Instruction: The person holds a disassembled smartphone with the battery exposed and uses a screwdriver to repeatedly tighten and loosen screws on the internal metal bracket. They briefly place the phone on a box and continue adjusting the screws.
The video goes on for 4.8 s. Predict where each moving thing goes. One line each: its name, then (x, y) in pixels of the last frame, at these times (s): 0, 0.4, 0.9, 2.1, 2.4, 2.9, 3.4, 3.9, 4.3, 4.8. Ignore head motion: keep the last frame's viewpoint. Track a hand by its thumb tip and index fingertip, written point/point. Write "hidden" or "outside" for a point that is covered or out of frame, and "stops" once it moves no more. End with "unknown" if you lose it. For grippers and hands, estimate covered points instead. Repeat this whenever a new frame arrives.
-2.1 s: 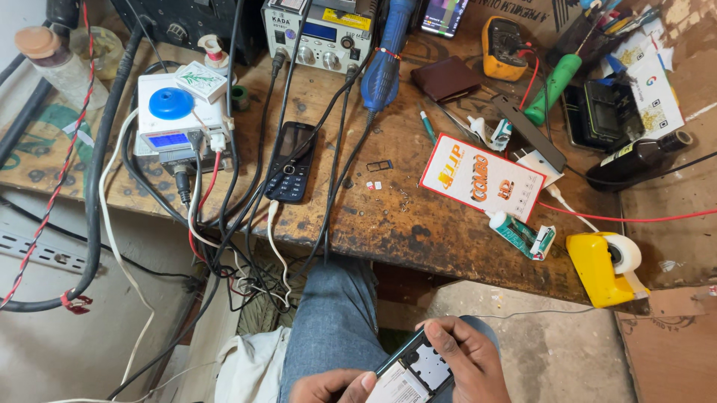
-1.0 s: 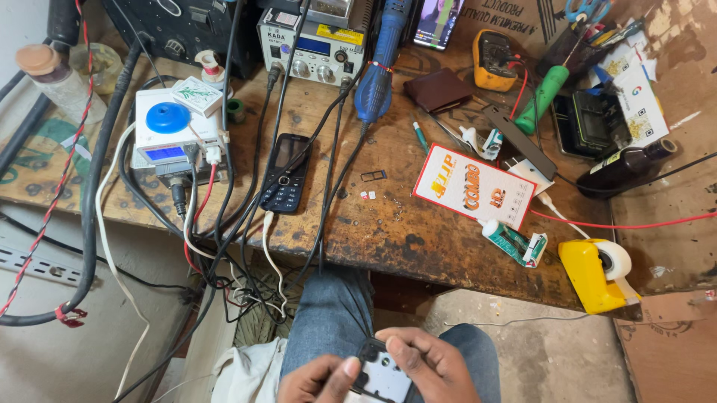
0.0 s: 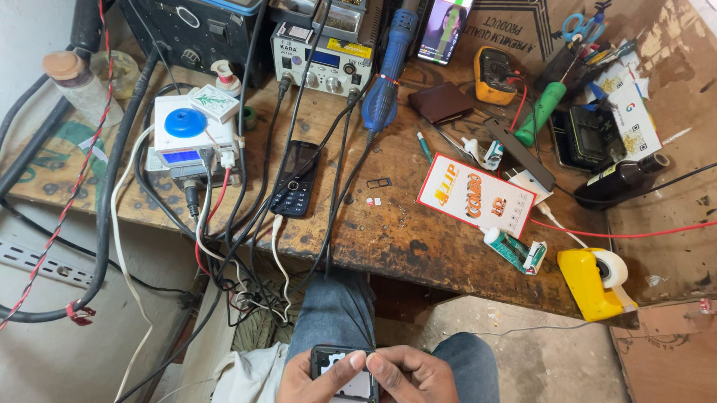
smartphone with exposed battery: (343, 383) (329, 382) (315, 374) (327, 380) (354, 383) (401, 398) outside outside outside outside
left hand: (352, 359)/(354, 366) (331, 341)/(333, 350) (296, 324)/(309, 323) (267, 322)/(310, 321) (337, 386)/(360, 335) outside/(368, 370) outside/(365, 370) outside/(374, 390) outside/(368, 385) outside/(357, 366)
right hand: (378, 359)/(370, 362) (363, 376)/(360, 376) (353, 394)/(362, 390) (377, 395)/(381, 371) (402, 385)/(403, 360) outside/(447, 346) (446, 402)/(446, 372) outside/(437, 384) outside/(439, 385) (468, 401)/(457, 372)

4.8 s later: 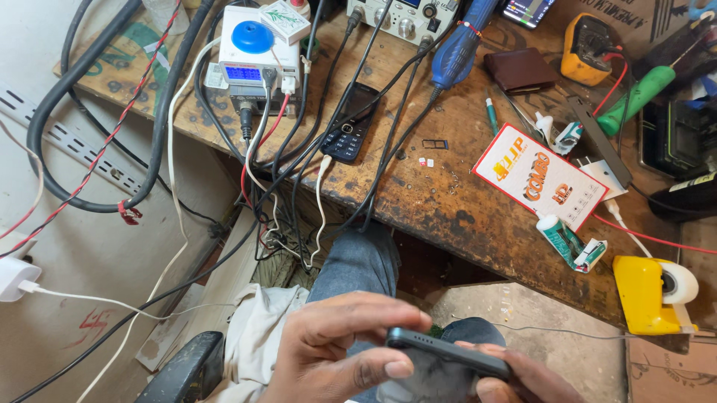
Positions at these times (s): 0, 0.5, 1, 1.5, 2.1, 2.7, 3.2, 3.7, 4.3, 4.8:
smartphone with exposed battery: (441, 369) (434, 351) (363, 286) (373, 297) (372, 281) (372, 285) (354, 292) (377, 249) (383, 224) (396, 229)
left hand: (403, 371)/(409, 318) (397, 332)/(393, 284) (298, 257)/(306, 223) (303, 259)/(298, 235) (315, 260)/(291, 239) (339, 260)/(344, 232) (371, 290)/(367, 268) (386, 251)/(381, 219) (392, 224)/(390, 198) (406, 232)/(406, 207)
right hand: (491, 382)/(484, 353) (489, 358)/(499, 322) (441, 368)/(454, 343) (461, 362)/(457, 347) (420, 357)/(438, 322) (403, 343)/(414, 321) (391, 345)/(404, 332) (463, 298)/(478, 281) (434, 173)/(438, 169) (479, 168)/(480, 161)

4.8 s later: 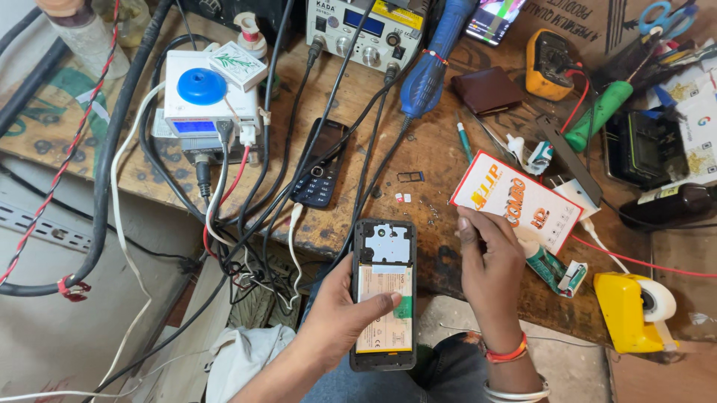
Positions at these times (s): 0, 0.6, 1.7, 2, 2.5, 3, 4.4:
flat white box with red border: (516, 203) (520, 199) (514, 141) (534, 134) (534, 159) (576, 147) (598, 174)
right hand: (463, 220)/(462, 210) (510, 235)/(537, 166) (488, 174)/(460, 148) (523, 181)/(484, 117) (499, 186)/(465, 161) (516, 181)/(488, 139) (497, 178)/(506, 173)

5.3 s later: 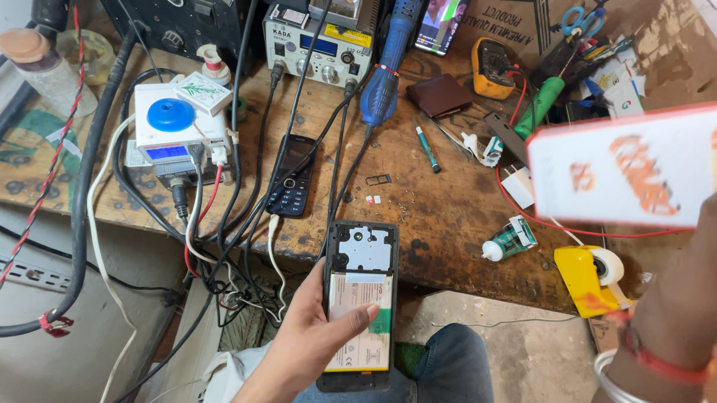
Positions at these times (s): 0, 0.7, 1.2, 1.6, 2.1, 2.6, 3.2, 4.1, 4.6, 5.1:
smartphone with exposed battery: (360, 306) (379, 332) (360, 323) (354, 291) (358, 304) (360, 307) (361, 305) (360, 306) (358, 306) (361, 313)
flat white box with red border: (633, 168) (383, 342) (359, 325) (354, 295) (357, 308) (360, 310) (360, 308) (359, 310) (358, 310) (360, 316)
teal precision screwdriver: (428, 149) (428, 149) (428, 149) (426, 150) (482, 210) (455, 217) (445, 214) (427, 224) (401, 222) (399, 219)
left hand: (371, 309)/(364, 261) (393, 333)/(374, 270) (370, 322)/(364, 279) (361, 290)/(355, 255) (367, 300)/(364, 269) (370, 301)/(364, 271) (370, 302)/(362, 272) (369, 304)/(361, 272) (369, 304)/(362, 273) (370, 310)/(368, 280)
right hand: (695, 191)/(677, 185) (431, 286)/(410, 277) (396, 272)/(415, 242) (425, 167)/(446, 174) (498, 200)/(531, 180) (423, 227)/(493, 198) (413, 225)/(477, 195) (389, 235)/(463, 200) (372, 241)/(430, 191) (380, 233)/(412, 192)

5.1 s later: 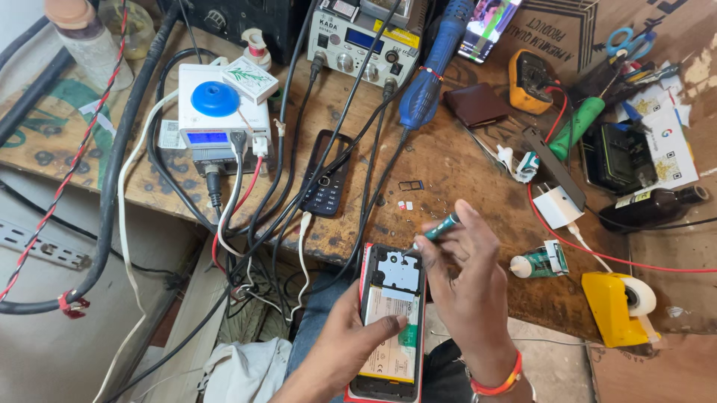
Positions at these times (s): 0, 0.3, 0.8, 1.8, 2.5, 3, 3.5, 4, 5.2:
teal precision screwdriver: (439, 229) (440, 232) (432, 235) (476, 215) (445, 205) (432, 224) (427, 227) (423, 229) (385, 231)
right hand: (423, 244)/(466, 206) (421, 248)/(466, 209) (408, 246)/(456, 205) (443, 227)/(513, 199) (424, 218)/(482, 186) (407, 238)/(481, 201) (403, 240)/(476, 203) (401, 243)/(472, 207) (373, 238)/(386, 204)

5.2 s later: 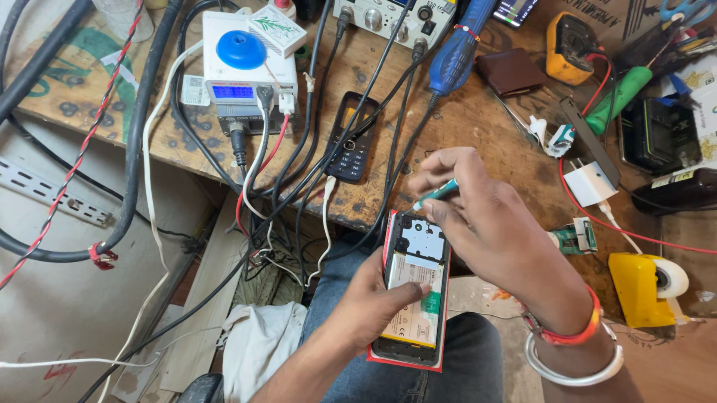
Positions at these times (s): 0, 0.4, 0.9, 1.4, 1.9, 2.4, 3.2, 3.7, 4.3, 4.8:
teal precision screwdriver: (437, 194) (441, 195) (441, 195) (430, 183) (427, 186) (497, 177) (512, 171) (531, 192) (525, 217) (526, 217)
right hand: (418, 202)/(433, 167) (421, 202)/(441, 169) (421, 201)/(439, 164) (414, 208)/(452, 148) (412, 204)/(449, 146) (469, 179)/(555, 149) (484, 174)/(558, 151) (503, 186)/(586, 170) (499, 210)/(578, 188) (498, 212)/(577, 189)

